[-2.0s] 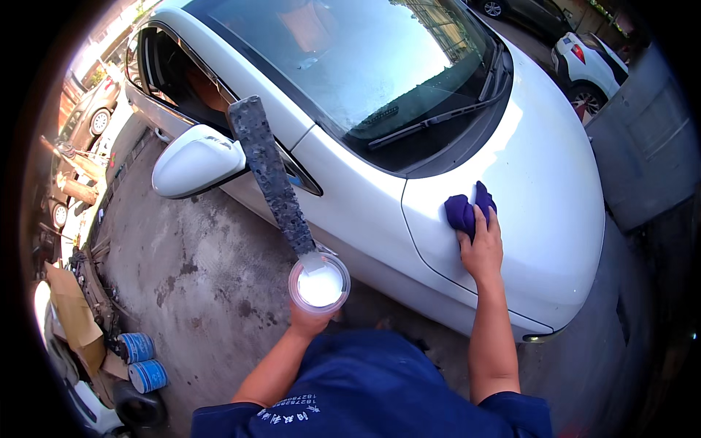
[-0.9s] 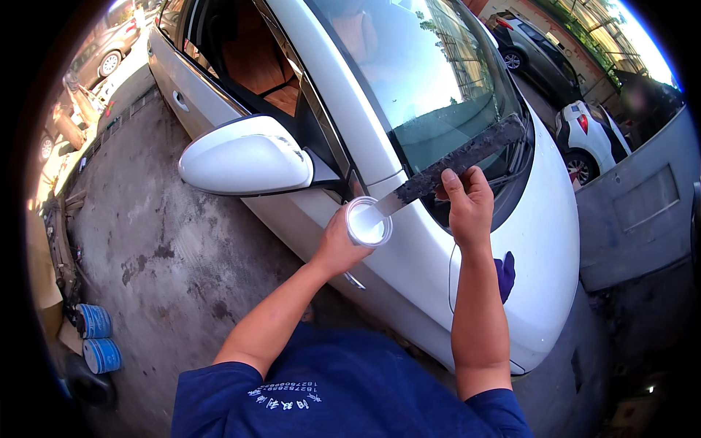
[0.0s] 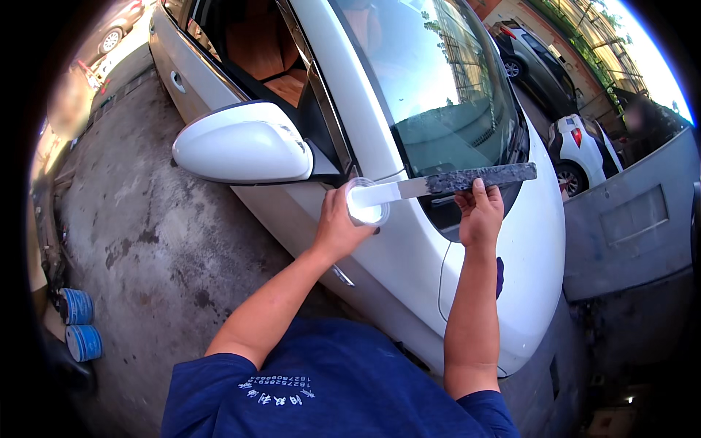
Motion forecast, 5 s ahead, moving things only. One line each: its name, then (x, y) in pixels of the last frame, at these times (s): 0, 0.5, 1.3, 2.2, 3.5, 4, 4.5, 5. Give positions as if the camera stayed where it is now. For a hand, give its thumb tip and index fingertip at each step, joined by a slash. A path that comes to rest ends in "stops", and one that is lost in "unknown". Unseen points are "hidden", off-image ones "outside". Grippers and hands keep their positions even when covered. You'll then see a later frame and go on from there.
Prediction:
clear plastic cup of white paint: (366, 204) (374, 259) (388, 401) (400, 428) (365, 426) (331, 418) (299, 406) outside
paint-stained stirring stick: (449, 182) (461, 270) (469, 433) outside outside outside outside outside
left hand: (373, 225)/(355, 182) (376, 277)/(381, 238) (378, 414)/(401, 391) (386, 434)/(412, 422) (353, 435)/(376, 414) (324, 428)/(340, 403) (294, 417)/(309, 393) outside
right hand: (479, 178)/(474, 180) (429, 270)/(433, 261) (455, 435)/(456, 431) outside outside outside outside outside

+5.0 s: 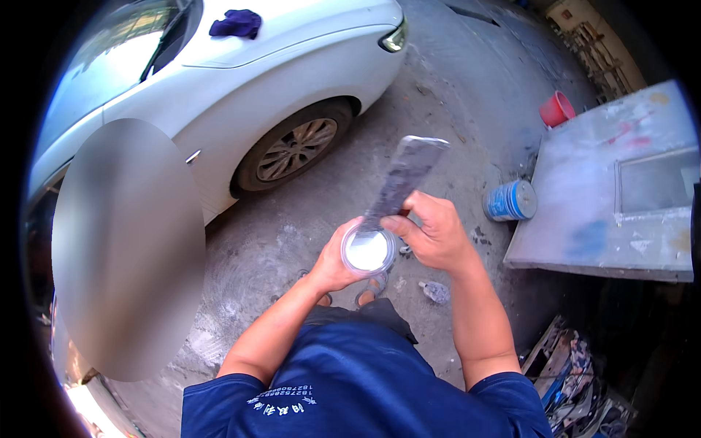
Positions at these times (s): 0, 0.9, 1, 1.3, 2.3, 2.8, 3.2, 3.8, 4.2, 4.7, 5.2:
clear plastic cup of white paint: (368, 249) (398, 244) (397, 245) (383, 246) (395, 248) (400, 242) (408, 241) (418, 255) (425, 260) (425, 262) hidden
paint-stained stirring stick: (399, 186) (372, 208) (372, 210) (355, 208) (383, 195) (377, 144) (401, 130) (460, 148) (475, 157) (474, 158) hidden
paint can with gray pouring lid: (413, 239) (413, 239) (413, 239) (415, 240) (446, 362) (466, 322) (510, 279) (503, 270) (500, 275) (499, 278) (497, 281)
left hand: (375, 269)/(364, 225) (404, 252)/(398, 228) (402, 252)/(397, 230) (394, 255)/(379, 232) (398, 267)/(397, 225) (405, 267)/(394, 221) (417, 262)/(407, 220) (420, 274)/(410, 228) (427, 279)/(420, 233) (427, 282)/(418, 235) unknown
right hand: (386, 223)/(390, 206) (405, 270)/(406, 270) (405, 265)/(406, 267) (413, 247)/(410, 252) (445, 345)/(440, 355) (469, 325)/(471, 330) (548, 311)/(552, 298) (562, 289)/(567, 273) (561, 291)/(563, 277) (563, 295)/(562, 281) (562, 300)/(561, 285)

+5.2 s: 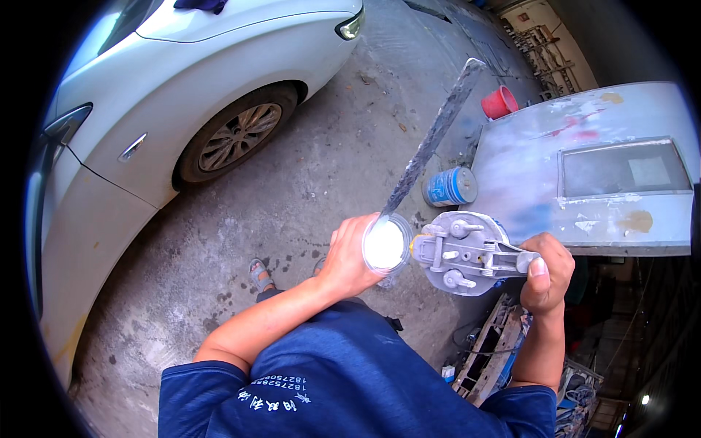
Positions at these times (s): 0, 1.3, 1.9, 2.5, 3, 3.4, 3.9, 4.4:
clear plastic cup of white paint: hidden (382, 251) (383, 252) (384, 252) (385, 251) (386, 250) (333, 260) (306, 234)
paint-stained stirring stick: hidden (428, 146) (429, 147) (430, 147) (430, 150) (427, 149) (304, 184) (265, 198)
paint can with gray pouring lid: (462, 253) (457, 262) (456, 263) (457, 264) (457, 263) (459, 258) (412, 249) (361, 232)
right hand: (533, 261)/(526, 251) (517, 276)/(519, 260) (517, 276)/(517, 261) (505, 282)/(516, 262) (505, 282)/(517, 261) (513, 272)/(517, 256) (449, 246)/(437, 253) (366, 239)/(362, 239)

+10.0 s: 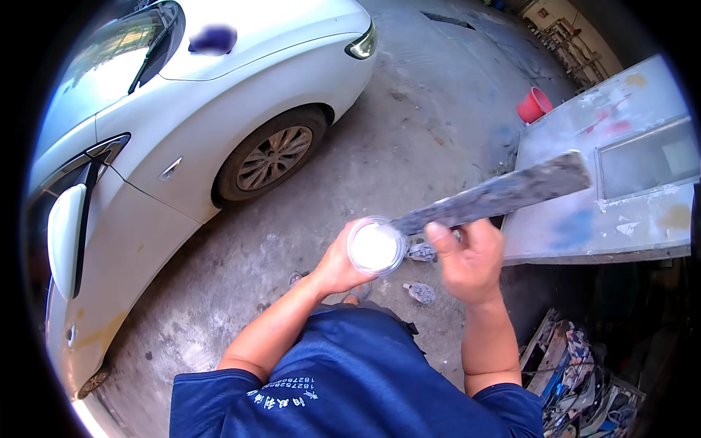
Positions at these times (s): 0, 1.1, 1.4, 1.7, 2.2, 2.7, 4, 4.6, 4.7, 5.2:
paint-stained stirring stick: (490, 198) (489, 235) (487, 242) (476, 255) (481, 209) (492, 245) (451, 211) (487, 204) (450, 279) (517, 221)
left hand: (384, 273)/(375, 222) (370, 283)/(380, 233) (369, 285)/(380, 234) (370, 287)/(380, 234) (378, 279)/(380, 226) (377, 259)/(360, 212) (378, 274)/(386, 223) stops
right hand: (422, 238)/(429, 230) (438, 251)/(440, 240) (437, 255)/(441, 244) (431, 260)/(434, 248) (419, 249)/(417, 235) (434, 244)/(437, 237) (416, 240)/(417, 227) (423, 238)/(422, 228) (416, 257)/(416, 248) (448, 236)/(451, 229)

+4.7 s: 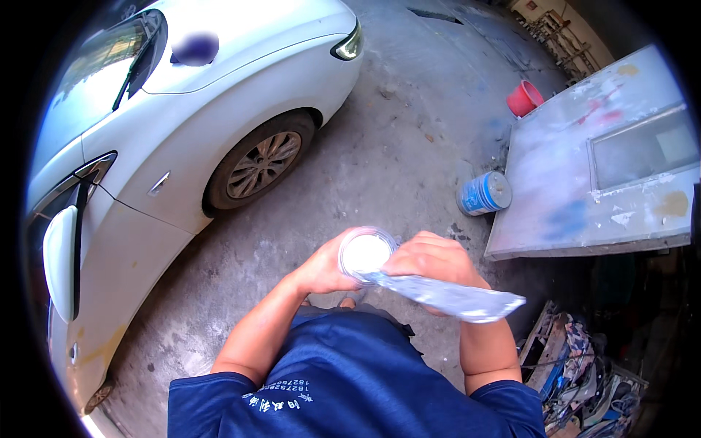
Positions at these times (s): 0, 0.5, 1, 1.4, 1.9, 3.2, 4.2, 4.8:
clear plastic cup of white paint: (367, 255) (371, 257) (364, 243) (369, 252) (371, 250) (369, 257) (356, 250) (340, 242)
paint-stained stirring stick: (440, 293) (508, 233) (461, 290) (475, 245) (453, 251) (456, 274) (467, 248) (467, 227)
left hand: (365, 287)/(372, 234) (370, 284)/(372, 231) (376, 267)/(354, 221) (378, 278)/(360, 229) (380, 276)/(363, 226) (366, 288)/(371, 232) (359, 278)/(357, 225) (350, 269)/(332, 217)
right hand: (406, 271)/(404, 263) (437, 251)/(441, 243) (408, 269)/(414, 261) (423, 262)/(426, 251) (404, 266)/(408, 257) (412, 268)/(413, 255) (410, 259)/(415, 245) (396, 250)/(402, 239)

